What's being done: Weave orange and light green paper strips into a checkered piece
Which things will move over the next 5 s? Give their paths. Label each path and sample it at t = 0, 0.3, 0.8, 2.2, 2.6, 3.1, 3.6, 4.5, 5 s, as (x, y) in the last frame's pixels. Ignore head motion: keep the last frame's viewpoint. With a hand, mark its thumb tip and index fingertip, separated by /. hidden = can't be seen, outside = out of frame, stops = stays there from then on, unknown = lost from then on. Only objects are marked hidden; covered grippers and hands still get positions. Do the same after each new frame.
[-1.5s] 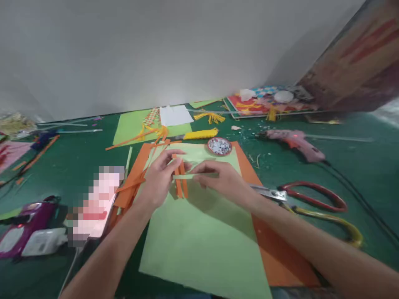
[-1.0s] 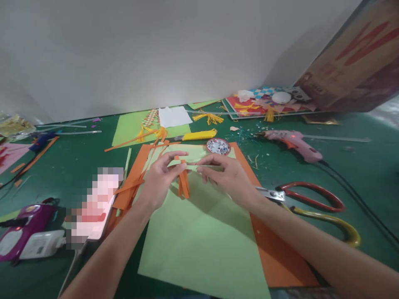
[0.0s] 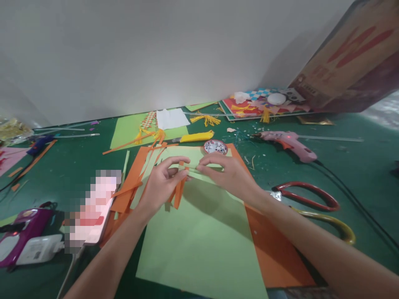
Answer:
orange and green woven paper piece: (181, 174) (181, 175) (184, 174) (188, 174) (186, 176) (186, 177) (186, 176) (178, 166) (182, 168)
folded light green paper strip: (198, 170) (199, 172) (199, 171) (201, 174) (201, 187) (203, 189) (203, 188) (198, 169) (194, 170)
left hand: (190, 170)/(189, 162) (190, 170)/(188, 159) (191, 170)/(186, 160) (187, 173)/(183, 183) (189, 167)/(179, 181) (190, 168)/(188, 178) (190, 168)/(185, 177) (177, 157)/(174, 167) (180, 160)/(174, 169)
right hand: (198, 165)/(200, 173) (197, 166)/(199, 175) (197, 165)/(203, 174) (199, 164)/(204, 172) (198, 165)/(201, 179) (200, 162)/(202, 174) (197, 170)/(208, 175) (190, 174)/(192, 174) (192, 170)/(198, 176)

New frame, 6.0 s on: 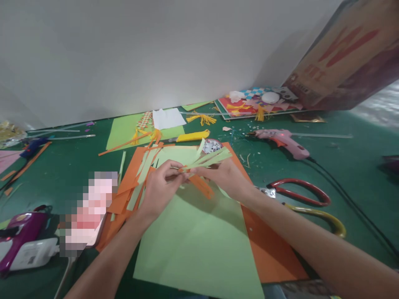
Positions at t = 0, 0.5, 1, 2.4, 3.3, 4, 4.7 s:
orange and green woven paper piece: (193, 169) (195, 171) (193, 171) (178, 164) (172, 156) (173, 157) (179, 163)
folded light green paper strip: (209, 159) (210, 162) (203, 162) (193, 174) (186, 168) (183, 169) (191, 173)
left hand: (190, 174)/(182, 171) (194, 177)/(188, 181) (199, 179)/(190, 187) (181, 165)/(178, 175) (173, 161)/(171, 164) (175, 160)/(172, 168) (181, 162)/(177, 173)
right hand: (188, 170)/(192, 172) (189, 174)/(197, 177) (190, 173)/(194, 166) (189, 177)/(187, 185) (187, 168)/(194, 182) (186, 170)/(198, 184) (189, 166)/(199, 181)

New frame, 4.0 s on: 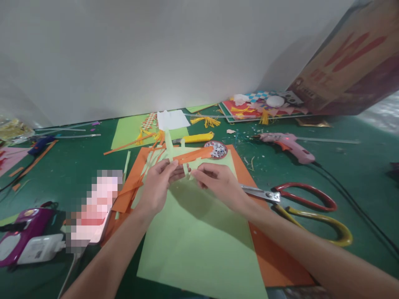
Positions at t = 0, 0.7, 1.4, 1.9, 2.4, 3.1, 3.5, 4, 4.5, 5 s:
orange and green woven paper piece: (179, 157) (185, 163) (190, 166) (194, 170) (196, 172) (197, 174) (197, 174) (194, 171) (193, 174) (195, 176)
folded light green paper strip: (189, 169) (196, 173) (203, 167) (206, 168) (208, 169) (210, 168) (212, 168) (212, 165) (210, 167) (212, 170)
left hand: (181, 160)/(177, 168) (187, 162)/(182, 174) (192, 167)/(186, 177) (198, 170)/(189, 182) (200, 174)/(194, 185) (198, 173)/(191, 184) (198, 172)/(190, 184) (195, 169)/(188, 180) (192, 170)/(195, 175) (192, 171)/(189, 181)
right hand: (191, 171)/(203, 185) (194, 167)/(204, 181) (203, 163)/(208, 174) (201, 164)/(205, 167) (201, 165)/(205, 168) (207, 162)/(212, 166) (209, 170)/(209, 168) (209, 165)/(212, 164) (208, 171)/(207, 166) (204, 173)/(212, 174)

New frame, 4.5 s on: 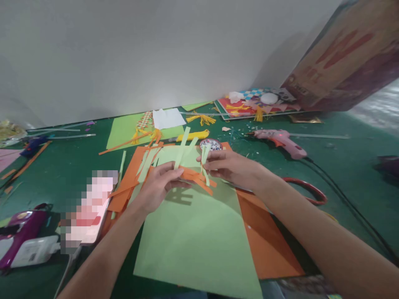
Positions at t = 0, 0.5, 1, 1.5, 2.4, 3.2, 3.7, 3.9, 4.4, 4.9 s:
folded light green paper strip: (204, 165) (206, 168) (204, 163) (206, 164) (202, 162) (199, 162) (196, 160) (196, 159) (197, 154) (201, 157)
left hand: (186, 169)/(189, 174) (186, 170)/(183, 179) (192, 171)/(176, 181) (190, 167)/(185, 180) (195, 171)/(183, 182) (197, 170)/(193, 183) (196, 168)/(195, 183) (195, 167)/(194, 181) (194, 167)/(194, 178) (195, 167)/(194, 178)
right hand: (202, 169)/(201, 164) (198, 171)/(206, 172) (196, 163)/(205, 167) (201, 161)/(203, 164) (197, 163)/(199, 161) (194, 161)/(199, 161) (190, 179)/(198, 176) (189, 175)/(199, 173) (187, 171)/(201, 174) (191, 169)/(204, 172)

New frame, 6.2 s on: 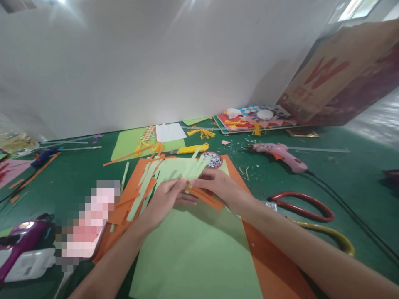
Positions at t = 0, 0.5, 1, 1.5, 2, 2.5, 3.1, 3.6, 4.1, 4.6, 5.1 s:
orange and green woven paper piece: (192, 184) (197, 190) (197, 186) (197, 174) (189, 182) (185, 182) (186, 184) (187, 188) (190, 191) (192, 194) (193, 195)
folded light green paper strip: (198, 170) (207, 177) (207, 173) (212, 164) (203, 197) (192, 197) (190, 203) (188, 204) (188, 206) (195, 210) (196, 207)
left hand: (193, 176)/(194, 187) (201, 185)/(201, 193) (200, 186)/(196, 191) (184, 171)/(190, 181) (187, 176)/(188, 185) (186, 175)/(181, 187) (187, 181)/(182, 190) (190, 179)/(185, 192) (189, 181)/(186, 195) (195, 189)/(191, 200) (195, 188)/(189, 200)
right hand: (186, 183)/(199, 186) (190, 180)/(194, 183) (190, 179)/(192, 179) (195, 174)/(192, 178) (202, 175)/(189, 176) (197, 173)/(192, 177) (198, 178)/(191, 179) (200, 178)/(200, 188) (198, 182)/(198, 189) (195, 185)/(191, 188) (198, 183)/(187, 183)

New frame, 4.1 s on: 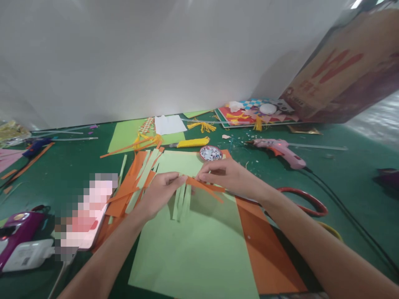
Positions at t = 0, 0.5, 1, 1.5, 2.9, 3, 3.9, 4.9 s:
folded light green paper strip: (187, 200) (194, 204) (195, 201) (193, 195) (198, 178) (198, 178) (201, 184) (191, 195)
left hand: (189, 175)/(185, 190) (195, 183)/(190, 195) (194, 183)/(188, 194) (195, 184)/(195, 193) (197, 194)/(193, 192) (198, 194)/(194, 193) (196, 196)/(195, 197) (200, 201)/(192, 206)
right hand: (197, 176)/(198, 183) (195, 180)/(190, 183) (198, 178)/(187, 178) (198, 175)/(193, 179) (205, 170)/(201, 176) (205, 169)/(198, 176) (201, 175)/(200, 183) (199, 183)/(202, 192)

